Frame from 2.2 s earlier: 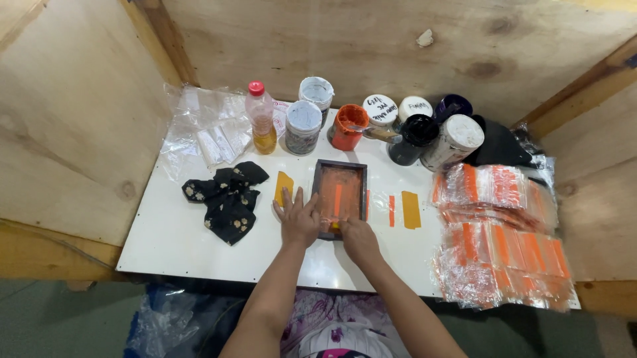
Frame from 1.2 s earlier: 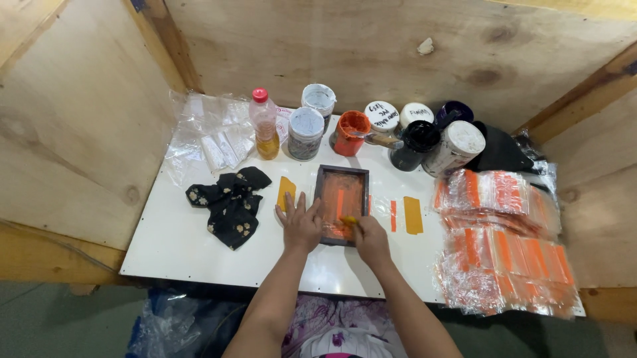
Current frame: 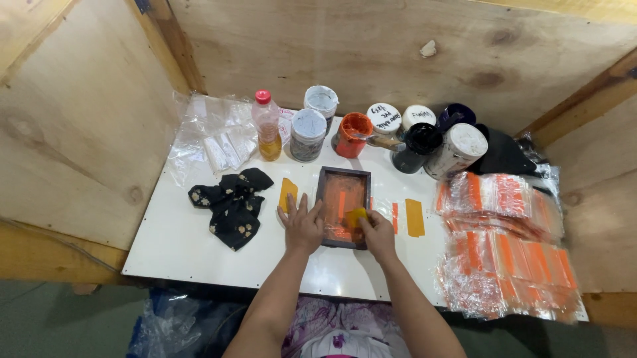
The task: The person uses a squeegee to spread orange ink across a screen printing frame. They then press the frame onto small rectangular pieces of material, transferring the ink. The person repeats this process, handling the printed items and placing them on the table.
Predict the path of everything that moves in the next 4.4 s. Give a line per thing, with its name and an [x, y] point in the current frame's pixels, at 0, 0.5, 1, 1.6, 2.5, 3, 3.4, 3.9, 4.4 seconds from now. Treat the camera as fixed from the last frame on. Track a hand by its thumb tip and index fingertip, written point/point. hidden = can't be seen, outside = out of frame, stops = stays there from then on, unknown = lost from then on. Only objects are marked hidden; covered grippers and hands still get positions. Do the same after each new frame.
yellow squeegee: [355, 217] [354, 201] [345, 181] [339, 209] [332, 197] [343, 184] [344, 189] [339, 226] [344, 238]
right hand: [358, 219]/[356, 214] [359, 202]/[357, 198] [347, 183]/[344, 180] [338, 222]/[340, 213] [336, 205]/[331, 202] [343, 189]/[341, 182] [349, 192]/[347, 189] [344, 233]/[340, 226] [352, 246]/[352, 233]

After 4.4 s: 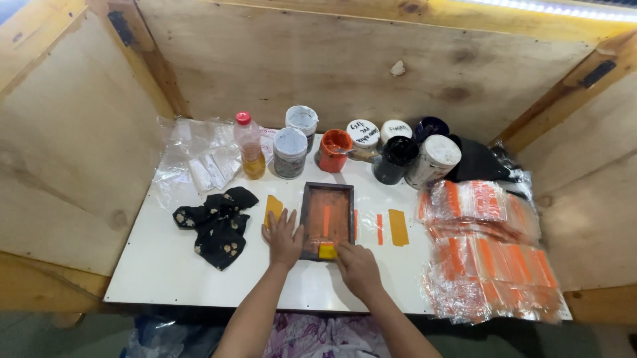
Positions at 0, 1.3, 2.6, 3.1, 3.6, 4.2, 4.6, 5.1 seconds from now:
yellow squeegee: [327, 252] [326, 251] [295, 256] [307, 257] [278, 248] [280, 260] [308, 257] [308, 259]
dark screen printing frame with orange mesh: [326, 221] [328, 221] [296, 224] [308, 226] [276, 218] [281, 227] [308, 227] [308, 226]
left hand: [301, 227]/[296, 211] [307, 220]/[300, 214] [273, 227]/[267, 219] [287, 226]/[280, 219] [253, 223]/[245, 216] [257, 228]/[251, 226] [284, 226]/[284, 227] [285, 225]/[280, 215]
right hand: [335, 258]/[335, 246] [376, 244]/[366, 236] [389, 240]/[384, 234] [383, 241]/[381, 236] [378, 239]/[377, 233] [322, 255]/[322, 244] [336, 261]/[335, 251] [335, 262]/[334, 253]

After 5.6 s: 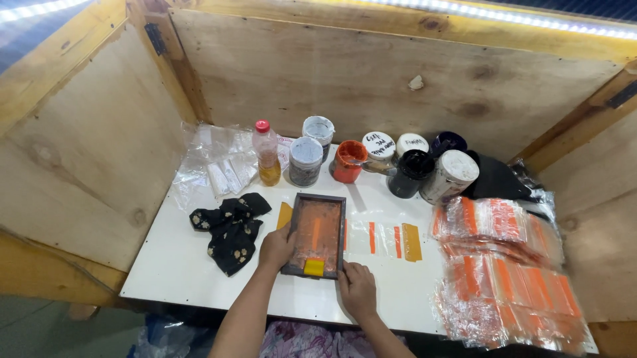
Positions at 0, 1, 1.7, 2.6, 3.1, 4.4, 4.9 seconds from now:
yellow squeegee: [315, 267] [315, 267] [312, 265] [314, 252] [320, 227] [308, 249] [313, 217]
right hand: [341, 273]/[342, 263] [341, 267]/[344, 258] [314, 274]/[320, 269] [318, 256]/[314, 253] [323, 228]/[322, 228] [315, 253]/[311, 252] [315, 220]/[316, 218]

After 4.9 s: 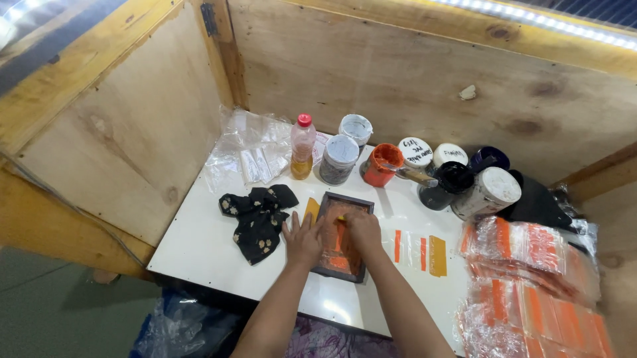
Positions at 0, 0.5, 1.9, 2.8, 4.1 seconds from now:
yellow squeegee: [341, 218] [334, 250] [334, 269] [334, 269] [271, 267]
dark screen printing frame with orange mesh: [341, 236] [341, 236] [341, 236] [342, 236] [276, 234]
left hand: [318, 234]/[324, 220] [318, 234]/[324, 220] [322, 235]/[325, 218] [317, 232]/[318, 218] [252, 230]/[249, 219]
right hand: [344, 222]/[345, 219] [341, 255]/[339, 254] [380, 272]/[381, 260] [395, 263]/[386, 252] [384, 259]/[384, 249]

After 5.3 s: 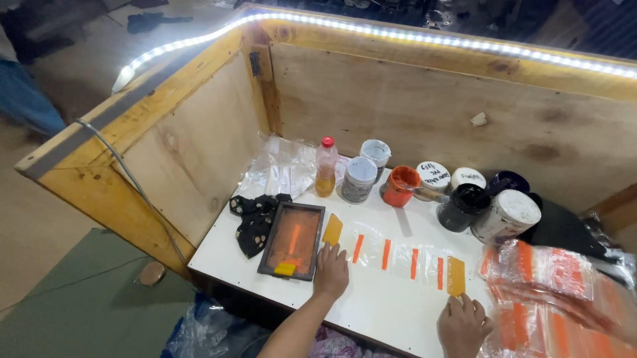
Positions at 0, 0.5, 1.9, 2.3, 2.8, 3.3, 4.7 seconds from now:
left hand: [344, 262]/[345, 252] [341, 260]/[343, 251] [337, 262]/[339, 253] [337, 260]/[339, 251] [338, 242]/[335, 235] [341, 241]/[337, 236] [343, 236]/[341, 239]
right hand: [449, 305]/[451, 300] [448, 305]/[449, 298] [434, 298]/[429, 288] [447, 305]/[442, 298] [454, 297]/[451, 290] [453, 283]/[453, 273] [449, 262]/[447, 266]

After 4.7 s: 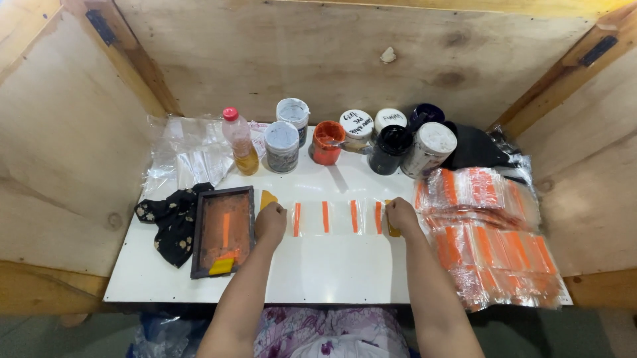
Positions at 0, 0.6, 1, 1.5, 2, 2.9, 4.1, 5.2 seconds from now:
clear plastic strip with orange stripes: [332, 217] [338, 223] [440, 244] [490, 242] [479, 241] [475, 245] hidden hidden
left hand: [283, 212]/[282, 214] [290, 222]/[284, 215] [389, 231]/[382, 221] [441, 228]/[433, 219] [426, 228]/[418, 220] [423, 236]/[411, 230] [228, 210]/[226, 206] [204, 190]/[191, 182]
right hand: [389, 207]/[389, 210] [389, 217]/[392, 212] [504, 241]/[505, 238] [552, 245]/[556, 241] [534, 246]/[538, 238] [540, 242]/[546, 241] [237, 210]/[234, 202] [208, 194]/[206, 182]

